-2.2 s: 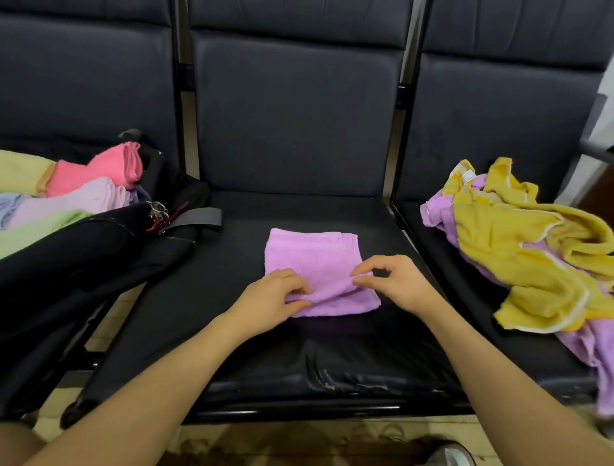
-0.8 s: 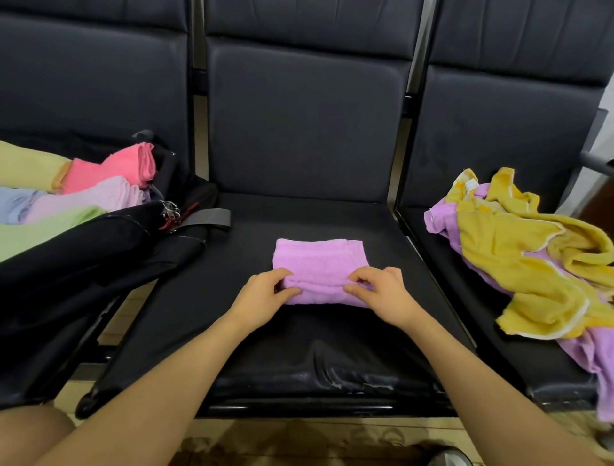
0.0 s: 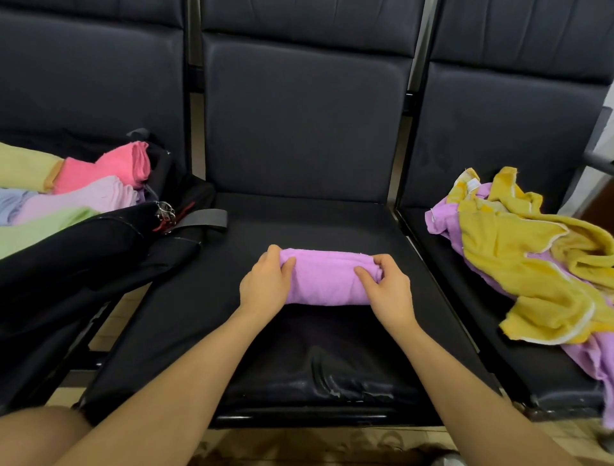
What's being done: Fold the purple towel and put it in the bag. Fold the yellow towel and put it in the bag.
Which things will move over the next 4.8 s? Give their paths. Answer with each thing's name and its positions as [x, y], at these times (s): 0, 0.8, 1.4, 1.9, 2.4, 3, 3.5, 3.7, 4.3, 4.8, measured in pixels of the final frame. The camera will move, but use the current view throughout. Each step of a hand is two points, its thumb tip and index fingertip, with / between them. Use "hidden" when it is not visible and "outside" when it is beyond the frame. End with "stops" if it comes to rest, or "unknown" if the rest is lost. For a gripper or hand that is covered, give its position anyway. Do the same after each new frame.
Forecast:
purple towel: [328, 278] [321, 281] [310, 264] [198, 198] [57, 182] [79, 225] [83, 241] [78, 233] [36, 225] [36, 225]
left hand: [289, 255]/[279, 260] [293, 254]/[279, 248] [274, 251]/[262, 249] [128, 161]/[116, 155] outside outside/[20, 207] [4, 226]/[35, 206] [4, 212]/[27, 195] [231, 188]/[237, 170] [451, 230]/[448, 221]
right hand: [359, 268]/[365, 264] [342, 263]/[361, 257] [338, 242]/[351, 240] [211, 161]/[230, 161] [32, 121]/[60, 125] [32, 188]/[32, 155] [47, 220]/[61, 202] [43, 208]/[59, 192] [272, 195]/[274, 183] [489, 240]/[494, 234]

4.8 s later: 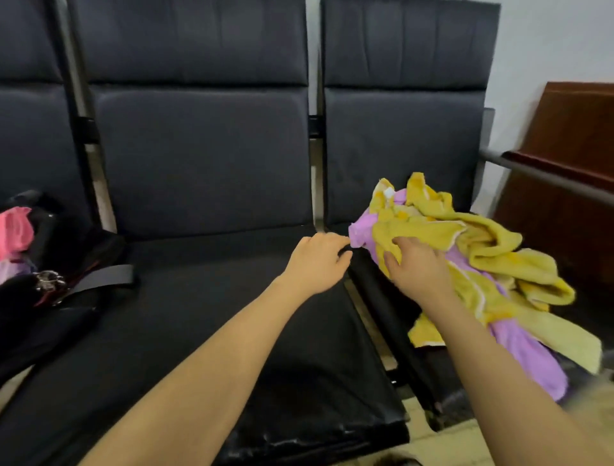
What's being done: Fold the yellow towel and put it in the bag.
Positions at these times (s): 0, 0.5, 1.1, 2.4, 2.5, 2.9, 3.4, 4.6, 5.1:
yellow towel with white trim: [427, 248] [421, 262] [403, 276] [378, 291] [359, 286] [256, 302] [219, 310] [224, 316] [241, 316]
left hand: [348, 250]/[349, 240] [406, 263]/[409, 257] [359, 251]/[360, 269] [336, 237]/[330, 243] [315, 232]/[311, 239] [196, 258]/[195, 265] [165, 267]/[168, 261] [164, 259]/[164, 262] [188, 272]/[201, 265]
right hand: [388, 252]/[395, 244] [425, 262]/[427, 266] [406, 251]/[406, 255] [382, 228]/[377, 231] [366, 224]/[359, 228] [247, 246]/[246, 251] [236, 241]/[225, 243] [231, 257]/[217, 253] [269, 227]/[258, 223]

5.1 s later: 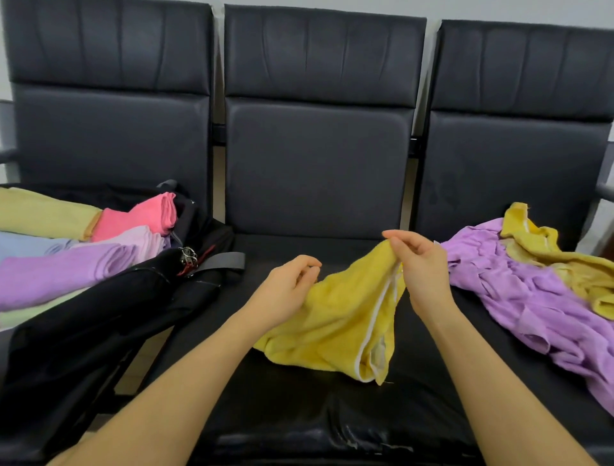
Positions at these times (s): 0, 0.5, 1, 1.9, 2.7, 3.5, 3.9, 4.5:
yellow towel with white trim: [336, 317] [333, 325] [321, 325] [318, 306] [312, 324] [300, 316] [314, 258] [340, 216]
left hand: [315, 267]/[322, 263] [302, 301]/[286, 300] [282, 308]/[267, 310] [252, 244]/[255, 225] [282, 300]/[268, 301] [259, 245]/[261, 244] [237, 151]/[245, 139] [205, 94]/[222, 74]
right hand: [393, 237]/[386, 232] [343, 279]/[347, 276] [313, 313]/[316, 312] [373, 242]/[370, 239] [322, 314]/[329, 321] [355, 270]/[346, 249] [416, 148]/[421, 123] [505, 83]/[510, 65]

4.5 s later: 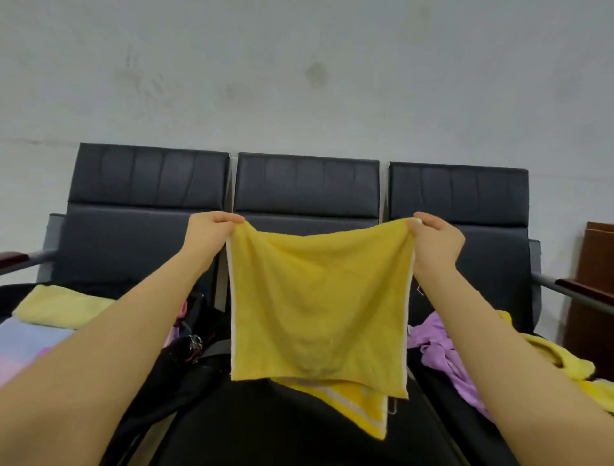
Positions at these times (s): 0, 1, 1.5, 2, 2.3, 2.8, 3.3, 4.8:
yellow towel with white trim: [319, 307] [320, 332] [315, 319] [312, 332] [313, 330] [312, 345] [313, 346] [320, 364]
left hand: [231, 229]/[243, 217] [238, 236]/[233, 226] [235, 231]/[230, 221] [226, 238]/[226, 241] [227, 246]/[224, 250] [229, 262]/[227, 266] [245, 271]/[241, 275] [254, 325]/[249, 325]
right hand: [412, 225]/[414, 214] [414, 251]/[418, 241] [417, 245]/[424, 232] [415, 254]/[413, 254] [418, 250]/[415, 248] [415, 270]/[411, 266] [401, 279]/[399, 277] [392, 322]/[389, 325]

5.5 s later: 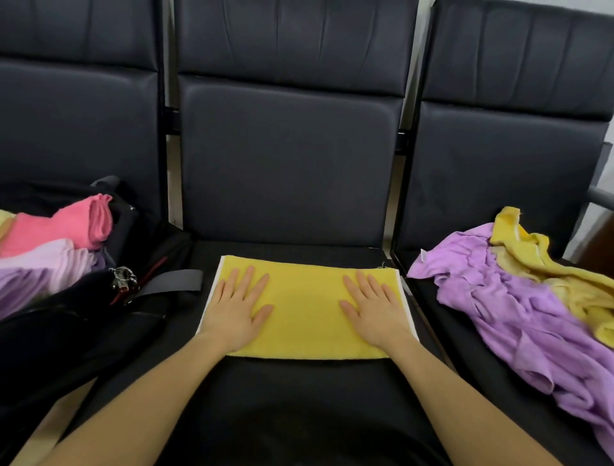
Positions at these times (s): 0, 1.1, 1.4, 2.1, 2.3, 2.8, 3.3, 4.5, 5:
yellow towel with white trim: [305, 310] [310, 366] [289, 366] [328, 370] [339, 366] [328, 364] [304, 355] [292, 346] [299, 344]
left hand: [274, 307]/[265, 269] [224, 346]/[219, 319] [222, 317]/[214, 289] [329, 319]/[317, 295] [363, 318]/[337, 288] [308, 359]/[299, 325] [289, 358]/[278, 321] [279, 390]/[273, 364] [277, 354]/[272, 353]
right hand: [340, 299]/[347, 273] [321, 374]/[312, 342] [285, 380]/[285, 345] [364, 357]/[362, 333] [388, 336]/[388, 317] [355, 351]/[378, 340] [324, 365]/[328, 331] [309, 365]/[316, 365] [309, 388]/[321, 363]

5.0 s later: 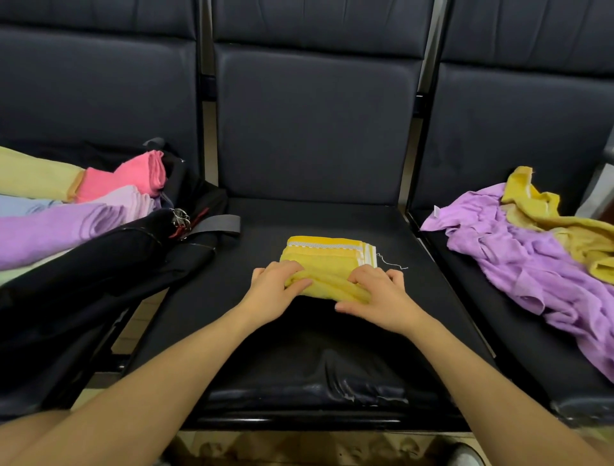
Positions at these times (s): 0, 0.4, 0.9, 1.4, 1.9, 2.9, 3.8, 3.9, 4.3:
yellow towel with white trim: [326, 270] [333, 277] [330, 267] [330, 276] [320, 282] [132, 153] [94, 190] [96, 192] [104, 198]
left hand: [308, 276]/[303, 278] [305, 263]/[295, 268] [304, 250]/[291, 239] [300, 256]/[291, 251] [295, 265]/[283, 255] [83, 128]/[76, 123] [64, 167]/[74, 159] [85, 178]/[95, 167] [91, 193]/[95, 177]
right hand: [335, 302]/[345, 286] [359, 284]/[367, 286] [360, 254]/[367, 259] [350, 262]/[375, 258] [342, 267]/[359, 268] [157, 124]/[183, 134] [97, 179]/[111, 154] [92, 178]/[102, 164] [107, 192]/[116, 177]

